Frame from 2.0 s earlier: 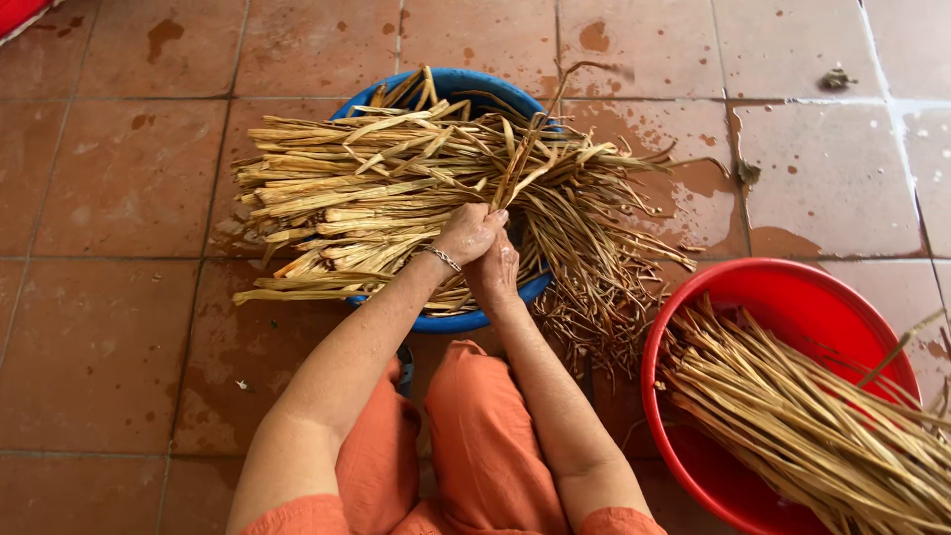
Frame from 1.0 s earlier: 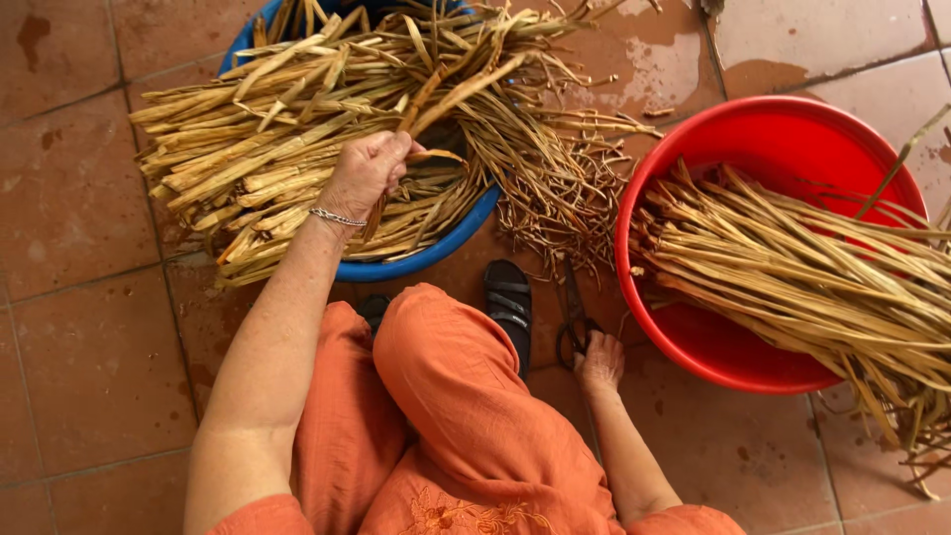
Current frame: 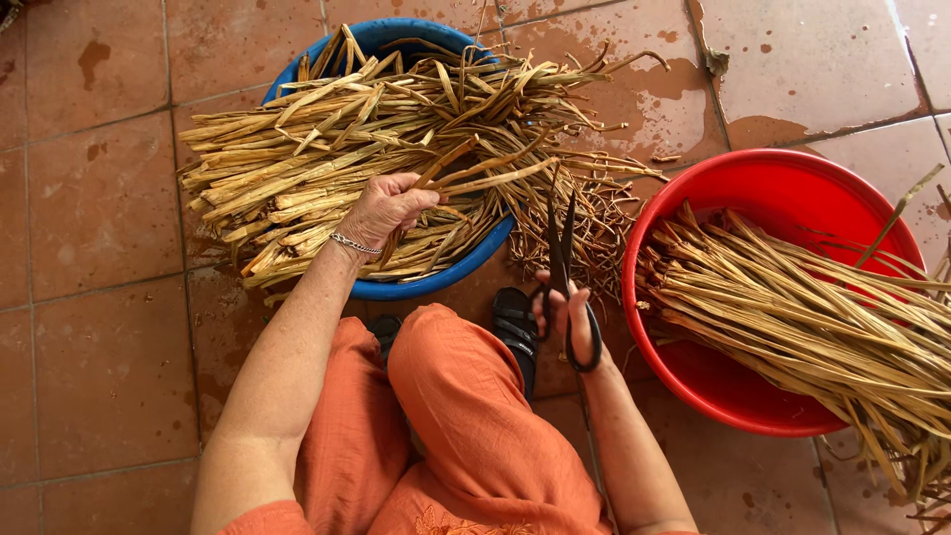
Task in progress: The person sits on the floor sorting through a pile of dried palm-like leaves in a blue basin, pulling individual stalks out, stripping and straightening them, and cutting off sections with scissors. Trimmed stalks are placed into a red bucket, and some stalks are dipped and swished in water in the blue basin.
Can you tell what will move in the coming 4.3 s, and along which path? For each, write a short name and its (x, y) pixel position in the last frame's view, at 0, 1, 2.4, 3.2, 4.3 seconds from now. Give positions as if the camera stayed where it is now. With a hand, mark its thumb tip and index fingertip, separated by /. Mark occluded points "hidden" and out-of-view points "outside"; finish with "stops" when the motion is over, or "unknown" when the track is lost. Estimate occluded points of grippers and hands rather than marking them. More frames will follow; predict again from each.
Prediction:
black scissors: (565, 282) (540, 244) (521, 241) (555, 245) (554, 280)
small bunch of dried stalks: (446, 174) (444, 206) (465, 211) (462, 207) (422, 166)
left hand: (433, 198)/(435, 200) (457, 219)/(462, 212) (471, 217)/(467, 223) (461, 211)/(462, 219) (429, 184)/(435, 167)
right hand: (590, 290)/(540, 272) (540, 255)/(521, 249) (515, 258)/(510, 246) (556, 254)/(529, 249) (535, 297)/(559, 286)

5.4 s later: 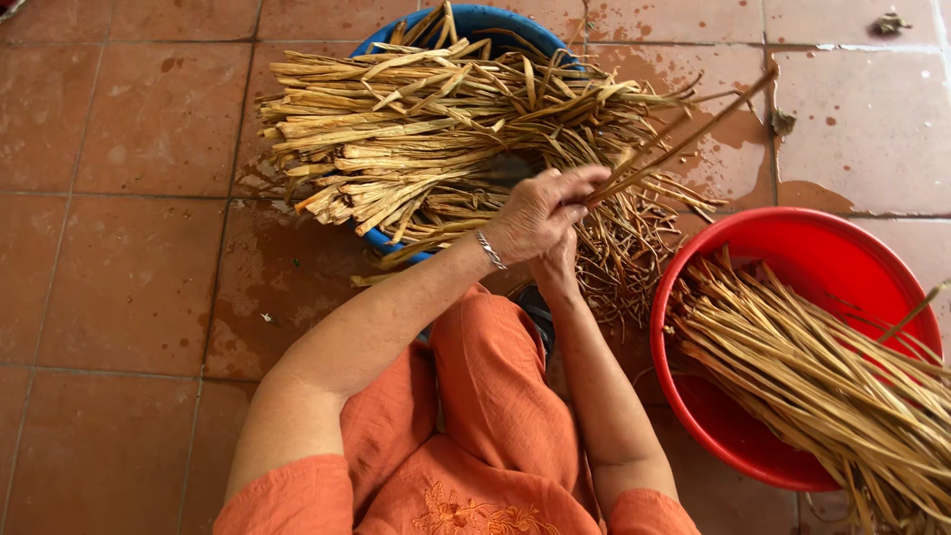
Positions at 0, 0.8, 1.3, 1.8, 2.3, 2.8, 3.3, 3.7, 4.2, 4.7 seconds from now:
small bunch of dried stalks: (594, 193) (842, 442) (911, 468) (885, 460) hidden hidden hidden hidden hidden hidden
large bundle of trimmed dried stalks: (810, 379) (810, 379) (810, 379) (810, 379) (839, 402) (871, 375) (843, 336) (743, 262) stops
bunch of long dried stalks: hidden hidden hidden hidden hidden hidden hidden hidden (419, 157) (338, 131)
left hand: (586, 209)/(610, 167) (462, 199)/(468, 176) (487, 214)/(494, 194) (481, 224)/(490, 203) (452, 225)/(460, 203) (449, 224)/(456, 206) (447, 228)/(450, 217) (447, 186)/(446, 172) (425, 161)/(434, 156) (344, 125)/(351, 123)
right hand: (523, 210)/(531, 198) outside outside (750, 456)/(814, 395) (811, 376)/(802, 343) (816, 332)/(868, 283) (760, 326)/(824, 278) (701, 260)/(709, 246) (532, 202)/(530, 198) (470, 168)/(463, 177)

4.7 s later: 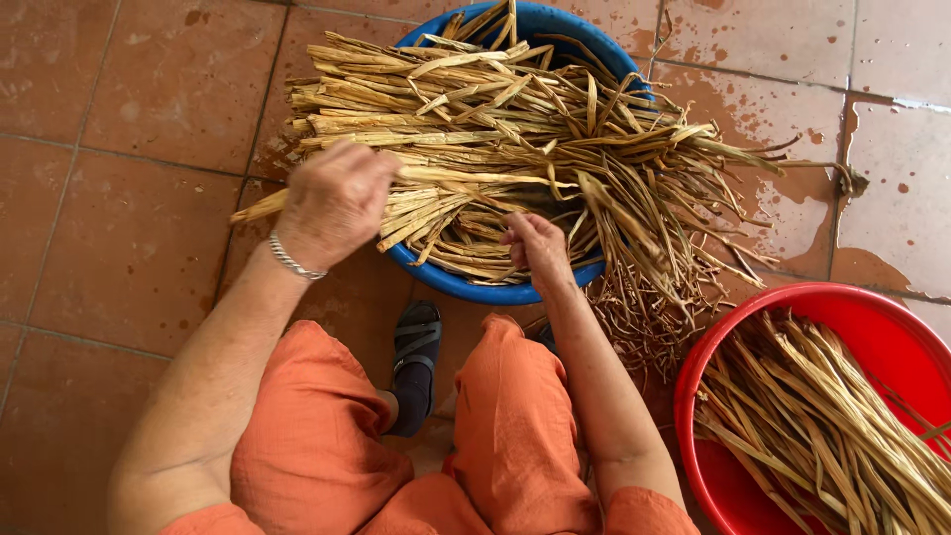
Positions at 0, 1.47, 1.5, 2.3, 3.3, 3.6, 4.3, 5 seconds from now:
bunch of long dried stalks: (379, 175) (569, 113) (570, 119) (631, 183) (646, 210) (684, 194) (664, 165) (669, 202)
left hand: (386, 170)/(394, 168) (567, 121)/(566, 131) (570, 125)/(566, 139) (552, 193)/(543, 215) (432, 222)/(439, 230) (459, 190)/(464, 176) (640, 201)/(639, 213) (519, 212)/(505, 232)
right hand: (514, 211)/(502, 216) (583, 94)/(567, 103) (584, 95)/(566, 107) (784, 127)/(768, 127) (943, 191)/(929, 194) (910, 168)/(893, 160) (754, 118)/(732, 122) (942, 171)/(911, 187)

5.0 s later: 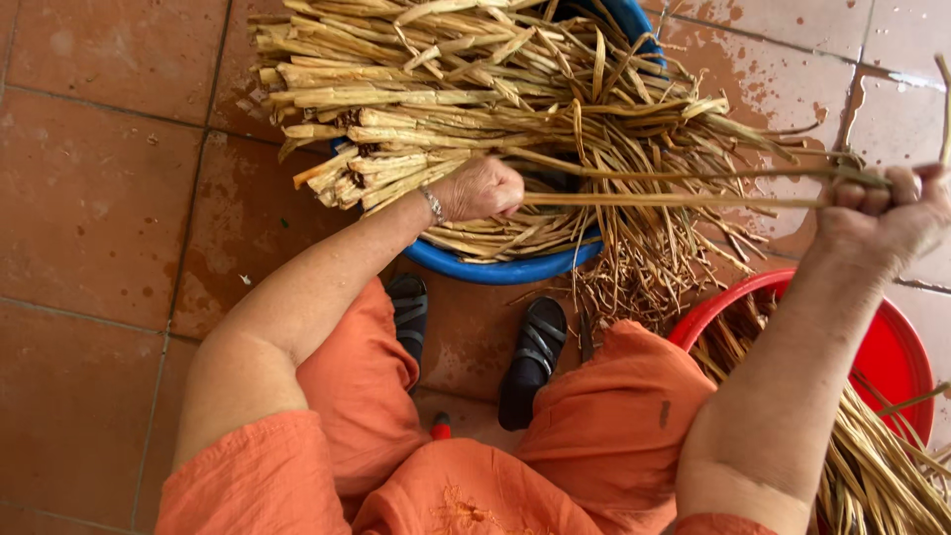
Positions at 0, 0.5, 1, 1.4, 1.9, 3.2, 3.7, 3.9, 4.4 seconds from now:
bunch of long dried stalks: (676, 189) (653, 195) (691, 184) (710, 165) (648, 164) (590, 80) (617, 151) (630, 163) (656, 207)
left hand: (517, 193)/(501, 214) (454, 194)/(439, 214) (428, 146)/(447, 144) (466, 117)/(472, 109) (446, 90)/(448, 99) (553, 104)/(553, 121) (536, 179)/(529, 206) (527, 191)/(513, 220) (473, 224)/(457, 242)
right hand: outside/(921, 186) (937, 186)/(918, 204) (857, 138)/(832, 138) (848, 109)/(815, 113) (692, 94)/(659, 115) (589, 62)/(562, 77) (757, 79)/(752, 85) (792, 106)/(786, 116) (899, 169)/(896, 179)

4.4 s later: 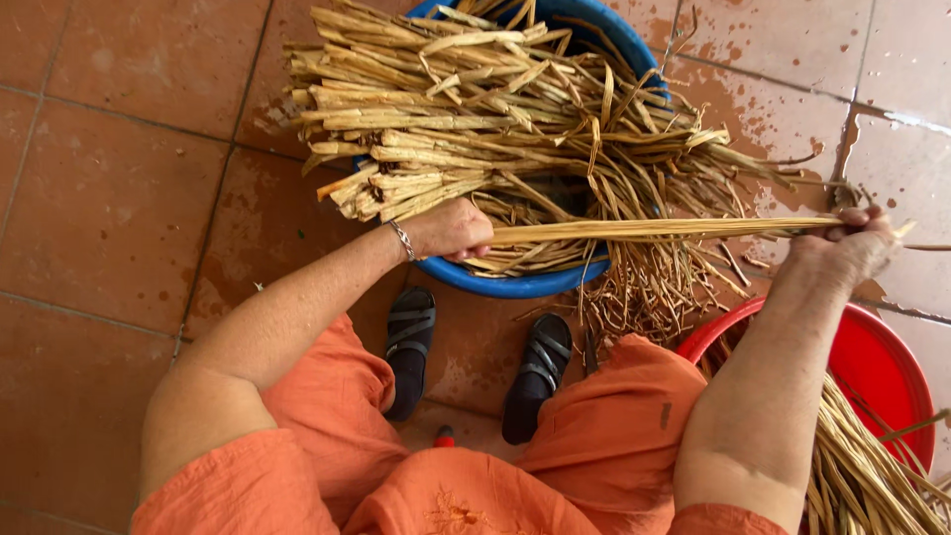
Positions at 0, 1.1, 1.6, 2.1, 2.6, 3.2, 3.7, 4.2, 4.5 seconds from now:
bunch of long dried stalks: (661, 229) (673, 194) (670, 200) (647, 217) (589, 157) (615, 160) (609, 174) (637, 199) (642, 206)
left hand: (487, 238)/(471, 255) (494, 185)/(517, 157) (511, 172)/(513, 172) (503, 121)/(504, 125) (450, 108)/(447, 116) (550, 171)/(554, 139) (580, 158)/(564, 187) (544, 197)/(531, 225) (510, 216)/(494, 245)
right hand: (891, 201)/(889, 210) (791, 157)/(770, 164) (734, 159)/(715, 164) (683, 141)/(685, 154) (642, 91)/(617, 75) (629, 104)/(619, 97) (657, 114)/(637, 123) (779, 128)/(756, 128) (835, 152)/(822, 149)

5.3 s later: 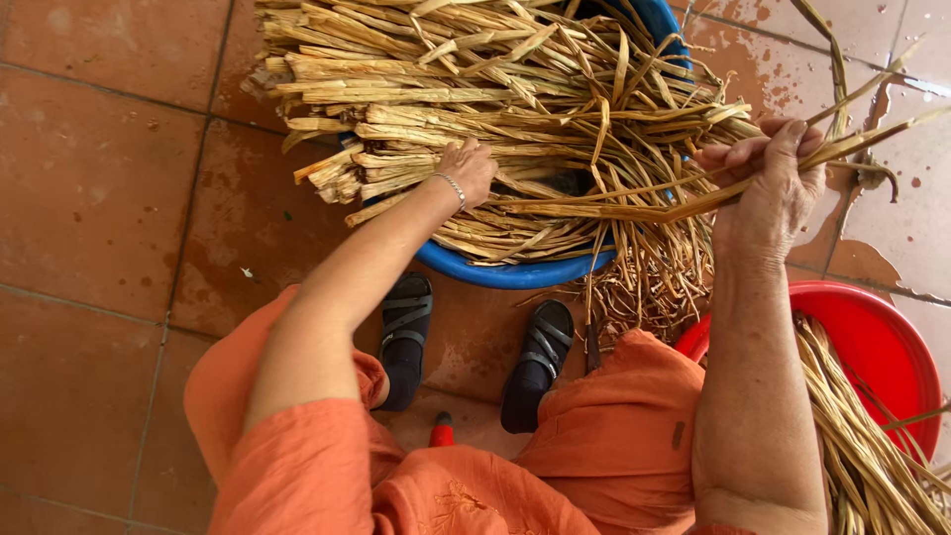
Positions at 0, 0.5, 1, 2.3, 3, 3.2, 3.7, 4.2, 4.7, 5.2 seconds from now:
bunch of long dried stalks: (691, 201) (701, 208) (598, 202) (668, 183) (692, 232) (693, 223) (712, 224) (731, 207) (713, 200) (616, 189)
single pale dried stalk: hidden hidden hidden hidden hidden hidden hidden (472, 145) (208, 7) (450, 54)
left hand: (474, 186)/(483, 183) (497, 186)/(514, 156) (442, 39)/(461, 42) (570, 205)/(552, 239) (484, 238)/(468, 262) (471, 225)/(471, 244) (509, 217)/(481, 203) (492, 161)/(495, 140) (321, 15)/(303, 27) (447, 72)/(453, 75)
right hand: (799, 121)/(772, 125) (744, 123)/(740, 129) (634, 109)/(570, 137) (812, 116)/(810, 122) (920, 219)/(924, 223) (941, 204)/(928, 206) (940, 195)/(913, 196) (915, 150)/(880, 164) (886, 130)/(832, 125) (669, 82)/(600, 113)

